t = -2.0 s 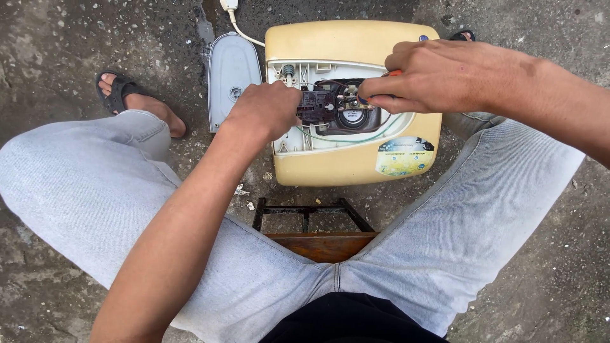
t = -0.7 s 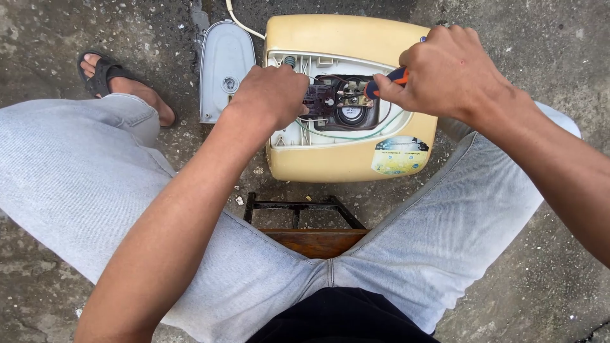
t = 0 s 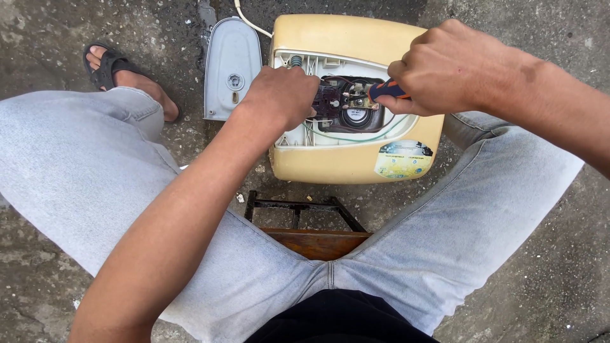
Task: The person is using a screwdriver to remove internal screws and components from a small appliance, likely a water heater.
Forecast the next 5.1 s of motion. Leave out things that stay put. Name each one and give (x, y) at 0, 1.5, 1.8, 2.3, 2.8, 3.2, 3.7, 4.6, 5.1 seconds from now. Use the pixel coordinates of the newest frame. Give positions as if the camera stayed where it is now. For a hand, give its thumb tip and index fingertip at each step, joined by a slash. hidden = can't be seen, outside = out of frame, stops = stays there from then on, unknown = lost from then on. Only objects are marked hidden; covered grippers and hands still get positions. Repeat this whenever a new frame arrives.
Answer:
orange and blue screwdriver: (379, 91) (379, 88) (370, 92) (389, 86) (388, 91) (391, 85) (397, 78) (390, 83) (385, 94)
left hand: (310, 110)/(302, 101) (337, 99)/(336, 103) (338, 96)/(338, 98) (337, 109)/(341, 93) (338, 99)/(340, 91) (337, 110)/(336, 93) (335, 105)/(337, 94) (343, 110)/(338, 92) (344, 109)/(337, 89)
right hand: (380, 100)/(420, 78) (374, 90)/(383, 59) (386, 109)/(373, 75) (384, 82)/(405, 38) (385, 94)/(388, 59) (387, 77)/(405, 52) (371, 92)/(405, 34) (390, 89)/(399, 59) (395, 111)/(382, 80)

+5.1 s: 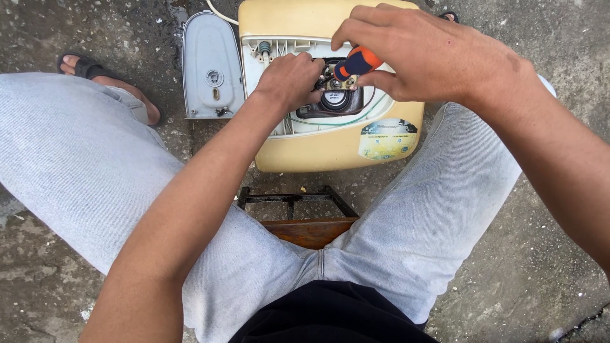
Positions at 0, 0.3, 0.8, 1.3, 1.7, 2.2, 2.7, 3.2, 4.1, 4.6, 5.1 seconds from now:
orange and blue screwdriver: (347, 69) (346, 61) (346, 55) (345, 56) (349, 53) (342, 53) (334, 53) (337, 45) (348, 35) (350, 43) (362, 54)
left hand: (320, 93)/(311, 73) (320, 93)/(312, 71) (320, 93)/(312, 74) (320, 92)/(312, 73) (307, 32)/(302, 7) (596, 204)/outside (600, 236)/outside (600, 247)/outside outside outside (315, 105)/(309, 74)
right hand: (360, 86)/(342, 54) (345, 64)/(356, 33) (338, 59)/(360, 32) (339, 58)/(360, 34) (334, 66)/(343, 32) (295, 62)/(318, 33) (300, 58)/(320, 36) (307, 46)/(321, 29) (315, 41)/(334, 21) (319, 42)/(348, 15) (357, 57)/(357, 10)

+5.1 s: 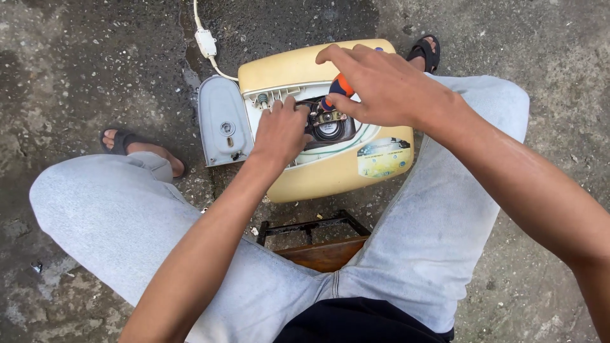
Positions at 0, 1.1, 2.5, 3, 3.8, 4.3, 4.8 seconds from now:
orange and blue screwdriver: (334, 95) (334, 100) (328, 106) (328, 101) (330, 92) (329, 101) (328, 99)
right hand: (329, 99)/(324, 64) (335, 105)/(332, 80) (375, 93)/(327, 104) (338, 110)/(319, 84) (320, 101)/(328, 67) (330, 101)/(325, 74) (331, 100)/(322, 73)

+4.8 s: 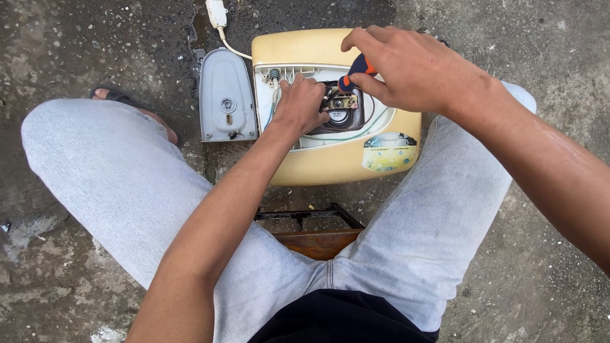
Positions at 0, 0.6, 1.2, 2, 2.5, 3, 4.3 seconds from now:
right hand: (354, 79)/(348, 50) (374, 84)/(346, 64) (351, 87)/(356, 43) (367, 89)/(346, 58) (341, 96)/(343, 48) (365, 80)/(352, 29) (342, 91)/(351, 19)

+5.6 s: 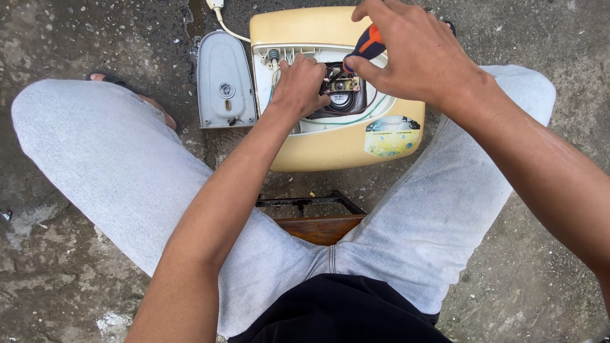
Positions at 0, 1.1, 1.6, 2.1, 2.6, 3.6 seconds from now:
orange and blue screwdriver: (356, 57) (356, 62) (361, 61) (357, 65) (352, 6) (285, 10)
small black clamp piece: hidden hidden hidden hidden (294, 51) (256, 37)
left hand: (328, 99)/(318, 79) (327, 100)/(318, 79) (328, 100)/(318, 79) (327, 100)/(317, 82) (298, 39)/(303, 37) (261, 30)/(255, 16)
right hand: (351, 63)/(358, 19) (343, 50)/(372, 44) (365, 55)/(373, 37) (361, 67)/(359, 35) outside (292, 7)/outside

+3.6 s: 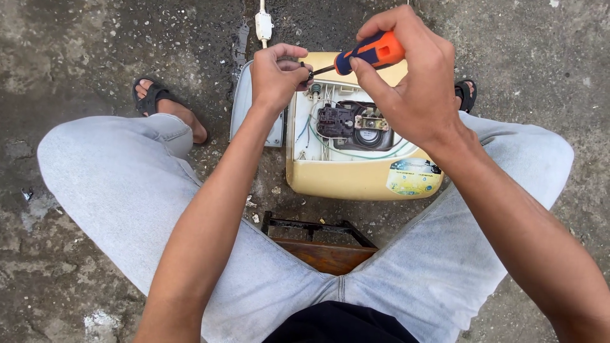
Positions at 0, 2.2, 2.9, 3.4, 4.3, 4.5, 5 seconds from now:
orange and blue screwdriver: (351, 60) (457, 204) (477, 149) (478, 126) (411, 144) (397, 158) (388, 158)
small black clamp piece: (307, 73) (241, 112) (241, 135) (256, 138) stops
left hand: (311, 68)/(308, 56) (241, 105)/(234, 97) (242, 137)/(245, 131) (187, 72)/(197, 65) (364, 134)/(374, 112) (366, 128)/(376, 112) (372, 113)/(371, 113)
right hand: (357, 58)/(365, 40) (488, 223)/(478, 204) (522, 144)/(525, 137) (508, 122)/(522, 112) (408, 156)/(419, 145) (392, 185)/(406, 163) (381, 173)/(388, 169)

